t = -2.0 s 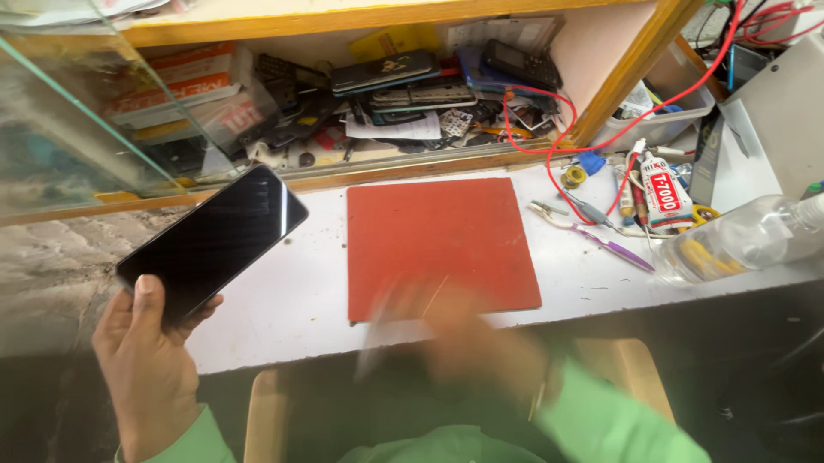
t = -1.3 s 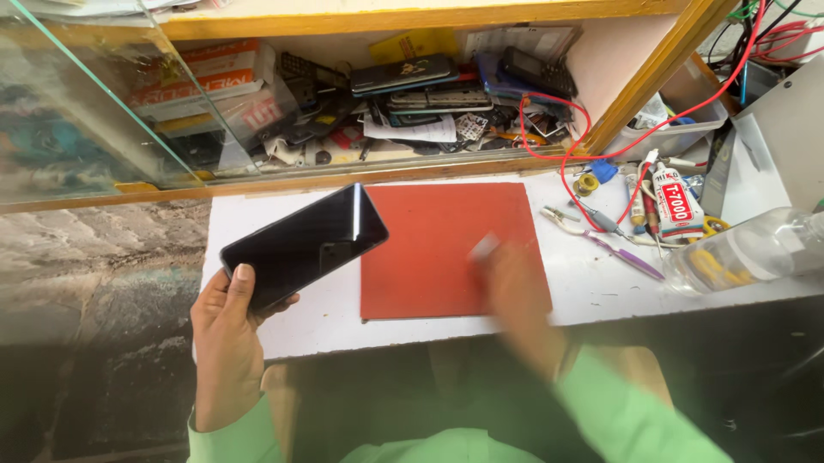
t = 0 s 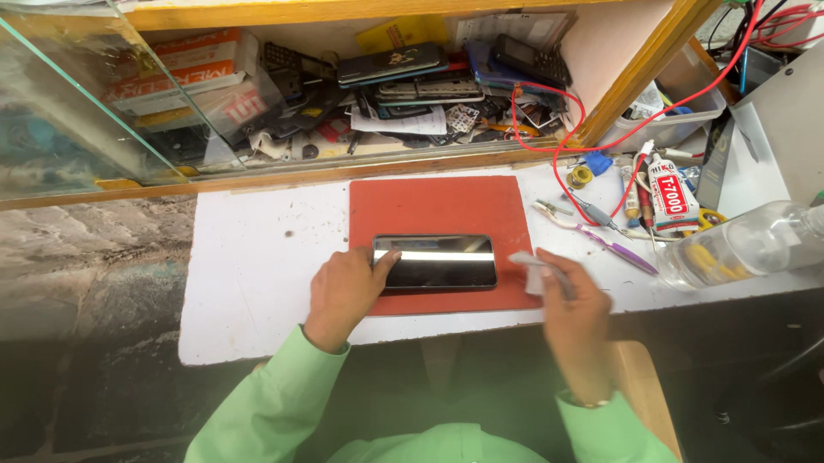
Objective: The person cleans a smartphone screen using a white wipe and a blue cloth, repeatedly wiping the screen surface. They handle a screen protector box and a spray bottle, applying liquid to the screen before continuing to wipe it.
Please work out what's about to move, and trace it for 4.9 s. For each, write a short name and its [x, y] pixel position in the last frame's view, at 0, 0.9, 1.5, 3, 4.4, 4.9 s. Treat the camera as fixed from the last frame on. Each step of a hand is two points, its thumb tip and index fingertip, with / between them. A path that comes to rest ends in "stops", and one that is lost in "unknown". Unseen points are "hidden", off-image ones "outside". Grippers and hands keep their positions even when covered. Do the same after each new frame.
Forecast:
black smartphone: [434, 262] [588, 382] stops
white wipe: [534, 269] [664, 321] [556, 356] outside outside [790, 457]
left hand: [397, 254]/[368, 273] [494, 378]/[451, 291] [568, 457]/[514, 332] outside outside outside/[605, 449]
right hand: [547, 274]/[543, 258] [680, 340]/[676, 309] outside/[581, 352] outside outside outside/[806, 453]

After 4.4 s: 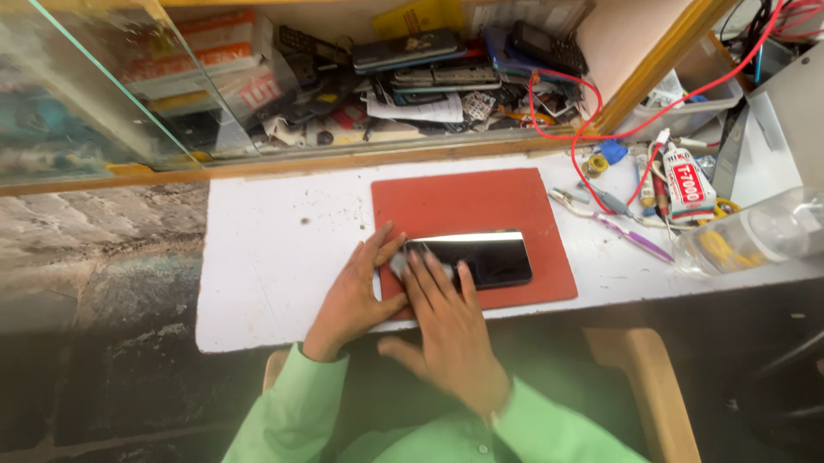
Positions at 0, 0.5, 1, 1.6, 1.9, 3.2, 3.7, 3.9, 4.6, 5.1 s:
white wipe: [402, 264] [479, 231] [492, 229] [507, 247] [488, 223] hidden hidden hidden outside outside
left hand: [406, 300]/[389, 223] [413, 304]/[382, 223] [410, 306]/[379, 225] [404, 306]/[374, 225] [401, 306]/[373, 229] [406, 307]/[382, 233] stops
right hand: [377, 345]/[410, 264] [448, 283]/[485, 227] [448, 276]/[487, 224] [484, 303]/[522, 253] [468, 276]/[498, 226] [456, 304]/[448, 241] [457, 307]/[450, 242] [455, 308]/[447, 241] outside outside

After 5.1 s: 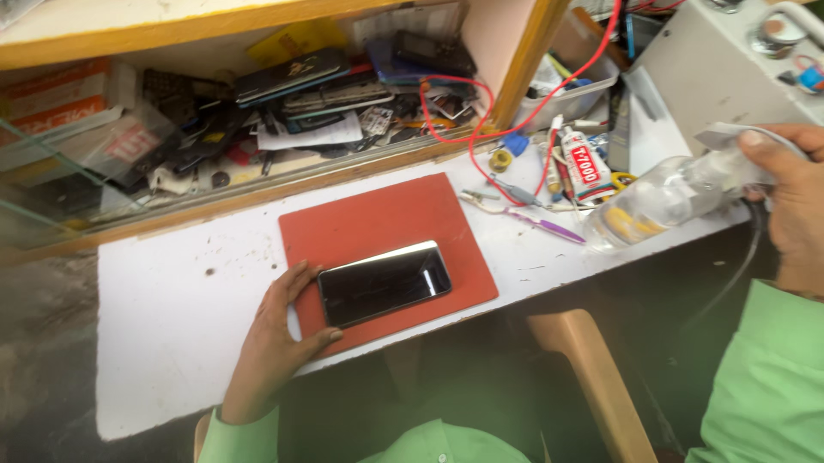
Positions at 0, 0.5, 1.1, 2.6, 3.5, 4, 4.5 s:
white wipe: [729, 136] [570, 194] [398, 256] [364, 301] [328, 294] [352, 304] [363, 307]
left hand: [341, 334]/[301, 262] [348, 335]/[314, 262] [355, 335]/[318, 264] [343, 332]/[315, 261] stops
right hand: [747, 141]/[746, 133] [701, 215]/[723, 185] [363, 341]/[393, 263] [341, 391]/[361, 294] [318, 402]/[347, 310] [333, 403]/[372, 305] [351, 412]/[381, 321]

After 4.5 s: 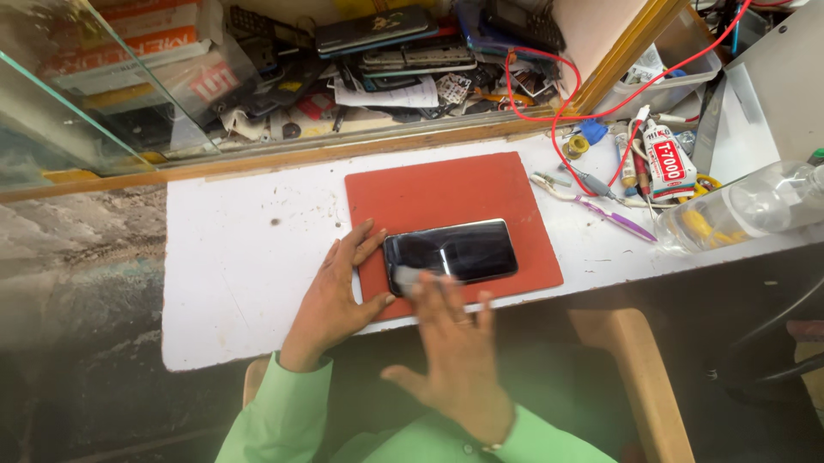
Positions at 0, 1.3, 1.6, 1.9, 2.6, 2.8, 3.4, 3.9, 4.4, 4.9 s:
white wipe: [409, 277] [492, 208] [507, 249] [490, 209] [408, 225] [452, 216] [493, 211] [438, 218] [388, 274] [398, 233]
right hand: [389, 376]/[426, 293] [463, 273]/[503, 216] [486, 315]/[518, 251] [458, 263]/[494, 207] [373, 296]/[416, 223] [419, 280]/[458, 213] [442, 264]/[488, 202] [406, 282]/[446, 212] [376, 359]/[397, 268] [357, 336]/[387, 246]

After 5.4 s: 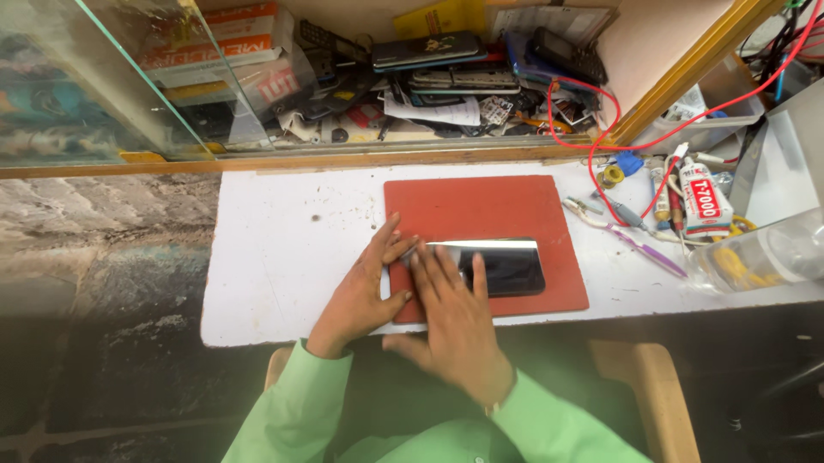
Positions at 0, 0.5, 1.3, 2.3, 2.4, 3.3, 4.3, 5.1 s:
white wipe: [412, 256] [488, 312] [431, 303] [522, 241] [527, 255] [516, 273] [428, 270] [453, 291]
left hand: [408, 294]/[395, 212] [413, 303]/[400, 218] [418, 303]/[401, 218] [430, 309]/[398, 216] [430, 310]/[397, 217] [430, 310]/[398, 218] [419, 306]/[400, 216] [424, 306]/[399, 217]
right hand: [378, 342]/[420, 254] [457, 369]/[497, 290] [409, 376]/[450, 296] [492, 275]/[532, 230] [502, 289]/[543, 241] [475, 321]/[526, 263] [409, 337]/[447, 252] [471, 305]/[465, 291]

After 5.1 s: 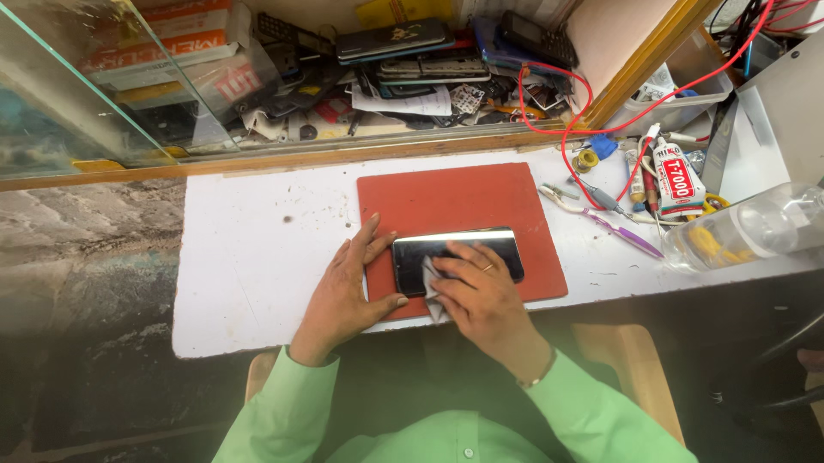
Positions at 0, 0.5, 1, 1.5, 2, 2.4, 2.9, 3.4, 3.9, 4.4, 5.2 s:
white wipe: [434, 286] [477, 262] [479, 269] [482, 256] [485, 243] [488, 234] [461, 297] [600, 308] outside hidden hidden
left hand: [405, 303]/[374, 214] [406, 303]/[378, 215] [408, 303]/[378, 217] [407, 306]/[377, 219] [405, 304]/[380, 221] [406, 301]/[377, 216] [406, 303]/[378, 216] [349, 266]/[351, 258] [287, 302]/[295, 342] [352, 384]/[331, 388] [287, 336]/[241, 316]
right hand: [452, 299]/[445, 285] [494, 280]/[486, 260] [481, 274]/[461, 262] [508, 255]/[498, 247] [484, 239]/[477, 232] [493, 233]/[483, 225] [477, 303]/[467, 297] [623, 320]/[617, 300] outside [359, 426]/[326, 415] [372, 348]/[367, 284]

